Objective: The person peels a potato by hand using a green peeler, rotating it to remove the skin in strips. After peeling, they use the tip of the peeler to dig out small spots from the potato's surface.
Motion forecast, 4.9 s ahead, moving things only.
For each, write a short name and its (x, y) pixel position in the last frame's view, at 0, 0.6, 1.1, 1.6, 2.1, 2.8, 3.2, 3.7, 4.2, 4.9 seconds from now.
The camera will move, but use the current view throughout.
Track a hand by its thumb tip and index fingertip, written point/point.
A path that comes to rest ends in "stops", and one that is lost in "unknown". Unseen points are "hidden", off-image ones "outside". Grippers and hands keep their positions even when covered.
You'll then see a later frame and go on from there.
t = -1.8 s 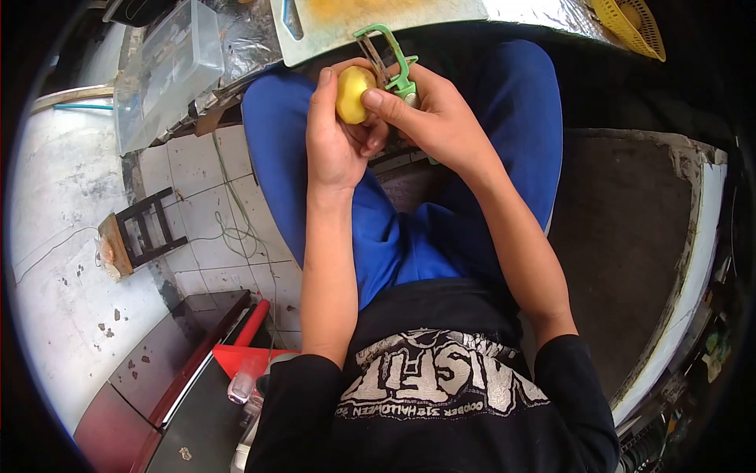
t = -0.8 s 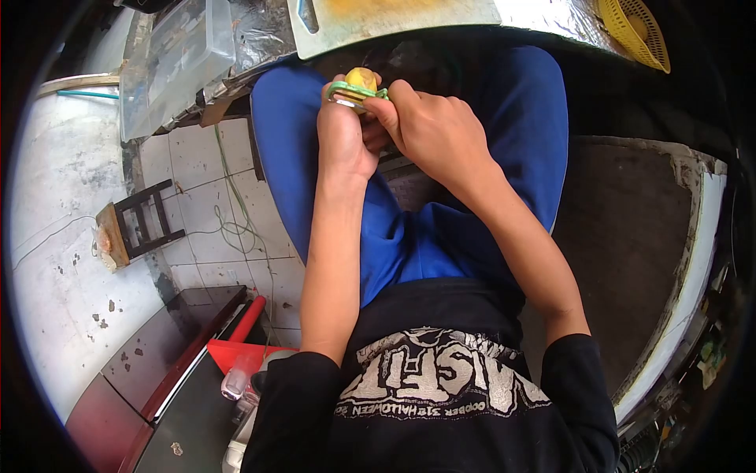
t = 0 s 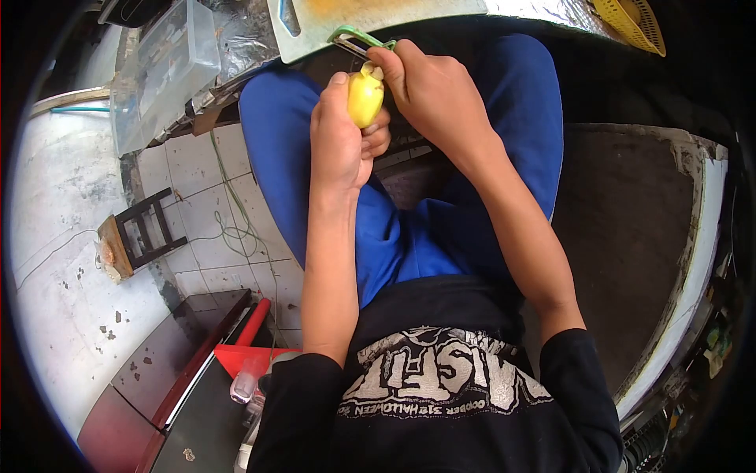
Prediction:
peeled yellow potato: (365, 98) (348, 97) (345, 100) (352, 98) (345, 94) (344, 96) (356, 102) (365, 95) (354, 92) (350, 99)
green vegetable peeler: (378, 48) (374, 87) (360, 78) (375, 49) (423, 43) (357, 105) (376, 62) (431, 38) (372, 96) (375, 75)
left hand: (335, 74)/(374, 93) (322, 73)/(370, 80) (310, 75)/(360, 78) (316, 71)/(363, 83) (313, 69)/(366, 74) (307, 74)/(363, 82) (326, 75)/(373, 98) (333, 71)/(389, 73) (313, 80)/(363, 65) (324, 83)/(359, 67)
right hand: (369, 59)/(404, 76) (365, 95)/(401, 103) (345, 94)/(389, 102) (362, 63)/(400, 79) (391, 52)/(432, 72) (349, 112)/(392, 118) (361, 74)/(404, 91) (403, 43)/(439, 69) (355, 108)/(395, 105) (356, 88)/(398, 100)

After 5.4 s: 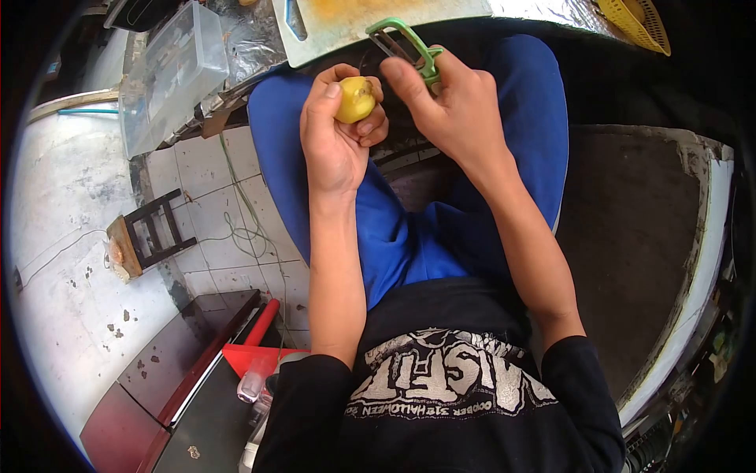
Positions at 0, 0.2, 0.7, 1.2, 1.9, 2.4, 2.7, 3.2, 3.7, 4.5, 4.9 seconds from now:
peeled yellow potato: (354, 99) (360, 103) (351, 106) (352, 116) (353, 111) (362, 106) (357, 106) (347, 92) (350, 98) (340, 99) (343, 104)
green vegetable peeler: (419, 61) (414, 60) (376, 97) (366, 90) (401, 66) (382, 92) (413, 61) (418, 60) (421, 53) (357, 103) (360, 81)
left hand: (331, 85)/(355, 69) (338, 89)/(362, 78) (318, 78)/(373, 80) (327, 88)/(369, 91) (339, 84)/(375, 99) (336, 87)/(372, 92) (330, 84)/(368, 91) (316, 78)/(368, 77) (321, 84)/(364, 72) (311, 84)/(361, 82) (319, 82)/(366, 83)
right hand: (378, 71)/(422, 85) (373, 72)/(410, 80) (366, 109)/(402, 115) (351, 107)/(390, 107) (385, 79)/(422, 97) (367, 101)/(411, 112) (393, 68)/(429, 87) (397, 74)/(431, 89) (387, 63)/(401, 81) (351, 114)/(378, 103) (350, 93)/(395, 102)

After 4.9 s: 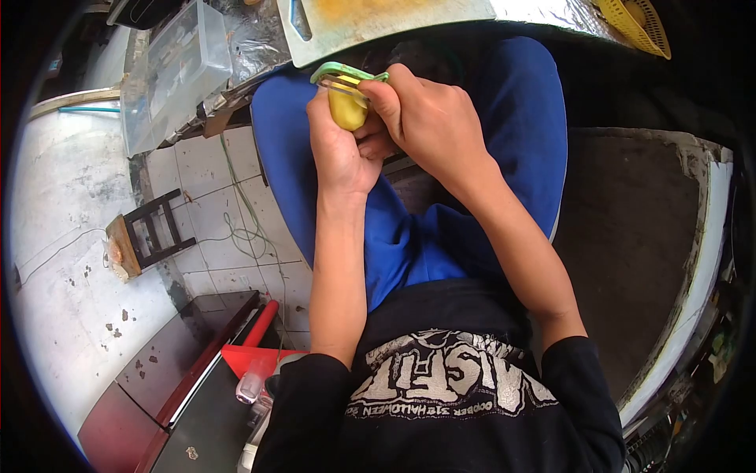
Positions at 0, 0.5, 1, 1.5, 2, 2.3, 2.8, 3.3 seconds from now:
peeled yellow potato: (348, 104) (360, 109) (341, 97) (335, 105) (352, 109) (356, 112) (367, 100) (369, 103)
green vegetable peeler: (366, 82) (402, 45) (386, 76) (358, 109) (368, 82) (407, 38) (407, 54) (416, 52)
left hand: (324, 82)/(372, 84) (335, 83)/(387, 93) (317, 88)/(361, 78) (313, 83)/(359, 91) (333, 82)/(363, 104) (342, 86)/(384, 106) (345, 83)/(388, 80) (347, 91)/(385, 85)
right hand: (356, 94)/(400, 103) (389, 54)/(422, 76) (375, 90)/(411, 101) (349, 119)/(372, 102) (351, 95)/(400, 103) (385, 58)/(430, 75) (378, 75)/(379, 82) (386, 74)/(388, 79)

